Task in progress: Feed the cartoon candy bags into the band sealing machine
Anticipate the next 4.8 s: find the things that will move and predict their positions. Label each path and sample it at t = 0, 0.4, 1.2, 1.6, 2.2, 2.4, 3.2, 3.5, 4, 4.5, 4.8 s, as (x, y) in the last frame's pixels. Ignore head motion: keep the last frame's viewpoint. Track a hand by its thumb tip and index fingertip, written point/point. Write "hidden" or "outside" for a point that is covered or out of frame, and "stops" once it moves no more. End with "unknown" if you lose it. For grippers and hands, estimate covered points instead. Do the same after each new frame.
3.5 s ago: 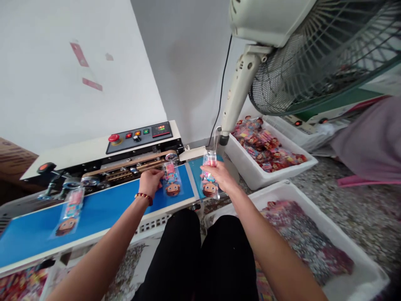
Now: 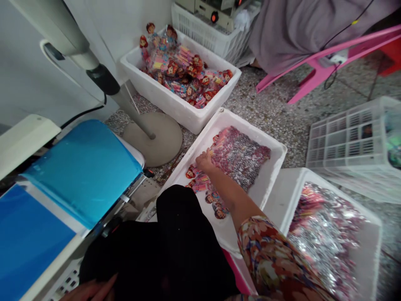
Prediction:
bunch of cartoon candy bags: (200, 170) (207, 159) (48, 229) (37, 188) (55, 187) (61, 184) (71, 174) (60, 179) (72, 180) (71, 176) (75, 174)
cartoon candy bag: hidden hidden hidden hidden hidden hidden hidden hidden hidden (15, 208) (31, 202)
right hand: (200, 164)/(198, 164) (210, 158)/(208, 152) unknown

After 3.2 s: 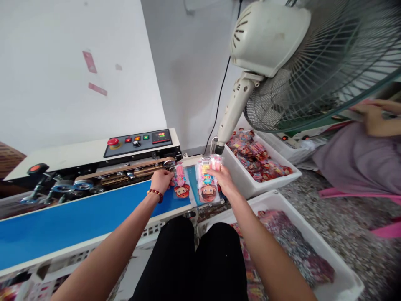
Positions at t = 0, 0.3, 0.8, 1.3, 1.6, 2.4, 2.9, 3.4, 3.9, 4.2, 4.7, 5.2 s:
cartoon candy bag: (180, 182) (151, 176) (32, 218) (32, 218) (32, 218) hidden hidden hidden hidden hidden hidden hidden
cartoon candy bag: hidden hidden hidden (190, 179) (189, 180) (123, 200) (123, 200) (123, 200) hidden hidden hidden hidden
cartoon candy bag: hidden hidden hidden hidden hidden hidden (178, 182) (76, 215) (76, 215) (76, 215) hidden hidden
cartoon candy bag: hidden hidden hidden hidden hidden hidden hidden hidden hidden (193, 178) (159, 190) (101, 207)
left hand: (173, 173)/(173, 178) (162, 179)/(160, 178) (198, 172)/(192, 173) (188, 170)/(183, 173) (183, 171)/(181, 174) (189, 175)/(188, 178) (165, 177)/(164, 180) (190, 173)/(188, 174) (198, 174)/(193, 176) (187, 173)/(186, 175) (155, 179)/(147, 175) (191, 171)/(189, 176)

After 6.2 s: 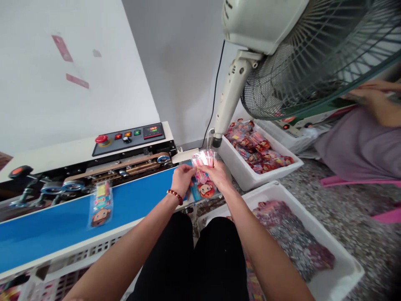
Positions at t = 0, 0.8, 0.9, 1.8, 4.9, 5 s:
left hand: (197, 167)/(194, 171) (169, 177)/(166, 175) (182, 176)/(181, 175) (155, 177)/(150, 174) (206, 245)/(211, 230) (231, 237)/(235, 214)

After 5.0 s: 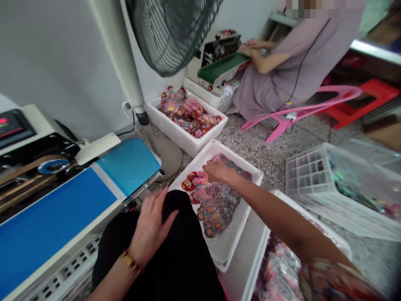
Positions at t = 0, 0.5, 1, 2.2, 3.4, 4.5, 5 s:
bunch of cartoon candy bags: (197, 178) (147, 179) (119, 163) (120, 158) (117, 163) (119, 164) (121, 164)
cartoon candy bag: hidden hidden hidden (83, 175) outside hidden hidden
left hand: (174, 209)/(170, 188) (160, 178)/(156, 150) (115, 165)/(114, 153) (95, 159)/(98, 168) (97, 158)/(95, 166) (68, 183)/(76, 183) (75, 175)/(77, 180)
right hand: (210, 179)/(206, 175) (161, 174)/(156, 164) (122, 159)/(124, 141) (112, 154)/(116, 145) (111, 156)/(115, 147) (113, 157)/(117, 149) (115, 155)/(119, 149)

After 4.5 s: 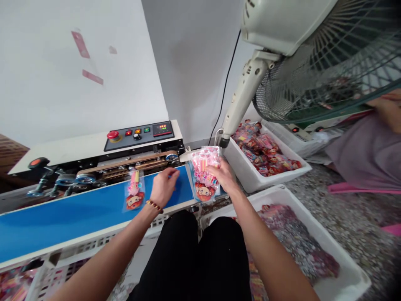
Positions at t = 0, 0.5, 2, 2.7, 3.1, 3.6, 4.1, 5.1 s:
cartoon candy bag: hidden (185, 176) (31, 216) hidden hidden hidden hidden hidden
cartoon candy bag: hidden hidden hidden (180, 178) (139, 190) (139, 190) (139, 190) hidden
cartoon candy bag: hidden hidden hidden hidden hidden (193, 173) (152, 185) (35, 219)
left hand: (177, 172)/(177, 173) (176, 167)/(175, 170) (178, 176)/(177, 179) (171, 169)/(170, 173) (179, 175)/(178, 177) (187, 168)/(185, 173) (157, 175)/(153, 173) (159, 175)/(157, 180)

